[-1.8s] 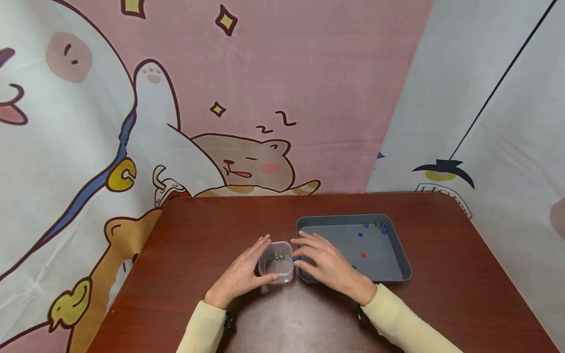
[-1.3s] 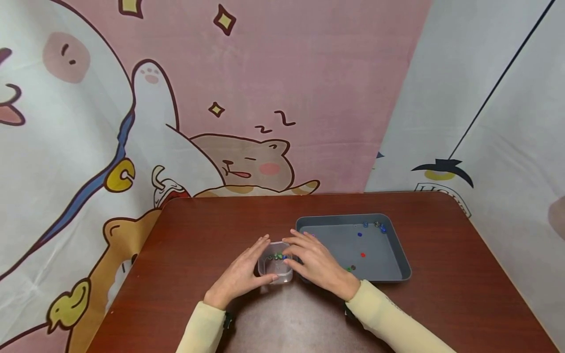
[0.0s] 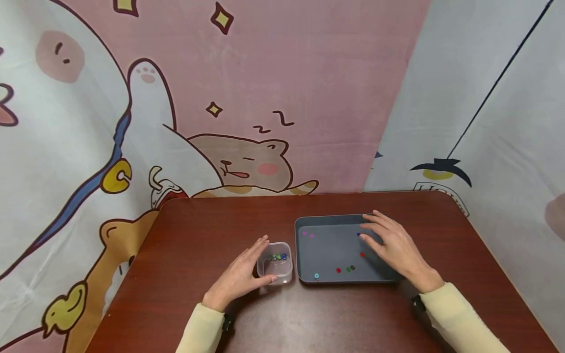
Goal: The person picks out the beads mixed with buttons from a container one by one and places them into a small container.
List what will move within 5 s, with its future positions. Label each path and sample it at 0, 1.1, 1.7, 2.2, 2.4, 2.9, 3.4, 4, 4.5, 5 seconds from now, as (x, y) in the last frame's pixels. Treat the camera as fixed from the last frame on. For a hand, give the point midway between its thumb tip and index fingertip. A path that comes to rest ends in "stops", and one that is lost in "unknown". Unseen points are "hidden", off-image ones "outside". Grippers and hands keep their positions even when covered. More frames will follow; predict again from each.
blue glass bead: (382, 230) (382, 230) (383, 231) (383, 231) (383, 231) (382, 228) (371, 228) (345, 238) (318, 246) (299, 256)
right hand: (368, 234) (389, 232) (390, 233) (390, 236) (390, 235) (390, 232) (378, 233) (352, 243) (325, 251) (305, 260)

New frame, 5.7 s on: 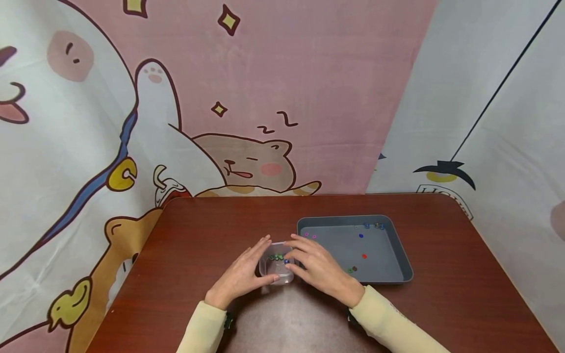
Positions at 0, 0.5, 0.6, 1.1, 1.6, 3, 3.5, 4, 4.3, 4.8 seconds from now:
right hand: (293, 266) (292, 265) (292, 265) (315, 253) (358, 238) (377, 229) unknown

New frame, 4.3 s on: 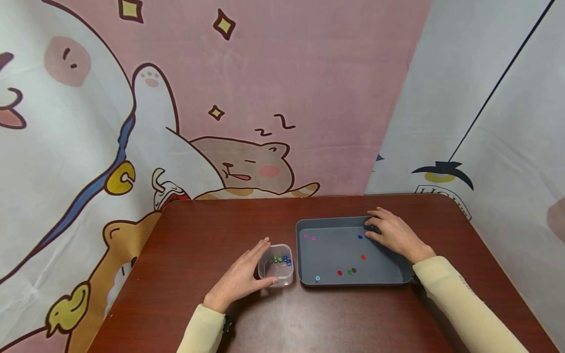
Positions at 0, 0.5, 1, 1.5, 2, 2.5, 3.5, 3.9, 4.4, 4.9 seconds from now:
clear blue glass bead: (367, 227) (369, 228) (369, 228) (370, 228) (372, 227) (372, 229) (353, 246) (342, 247) (327, 246) (308, 251)
right hand: (373, 231) (375, 231) (375, 233) (377, 232) (380, 232) (379, 234) (358, 251) (349, 253) (333, 252) (314, 256)

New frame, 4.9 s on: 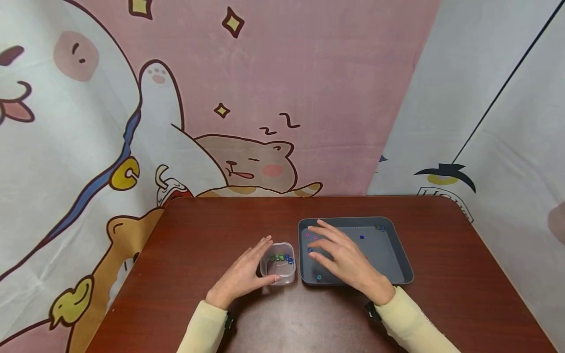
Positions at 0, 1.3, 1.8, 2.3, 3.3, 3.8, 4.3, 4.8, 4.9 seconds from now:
clear blue glass bead: (311, 250) (284, 263) stops
right hand: (317, 255) (291, 267) (301, 263) (346, 243) (387, 229) stops

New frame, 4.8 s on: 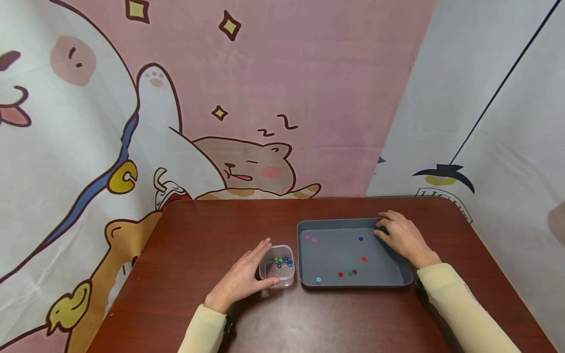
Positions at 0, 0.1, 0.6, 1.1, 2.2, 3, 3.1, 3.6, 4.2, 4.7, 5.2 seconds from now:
dark yellowish glass bead: (377, 228) (377, 228) (377, 230) (378, 229) (363, 233) (332, 246) (328, 246) (307, 251) (291, 258) (287, 262) (289, 268)
right hand: (384, 231) (384, 232) (384, 234) (385, 233) (369, 238) (337, 250) (333, 251) (313, 254) (296, 262) stops

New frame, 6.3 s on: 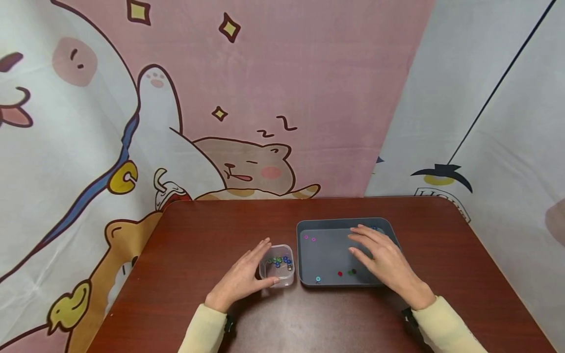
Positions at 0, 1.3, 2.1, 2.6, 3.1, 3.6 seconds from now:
right hand: (354, 245) (385, 228) (384, 230) stops

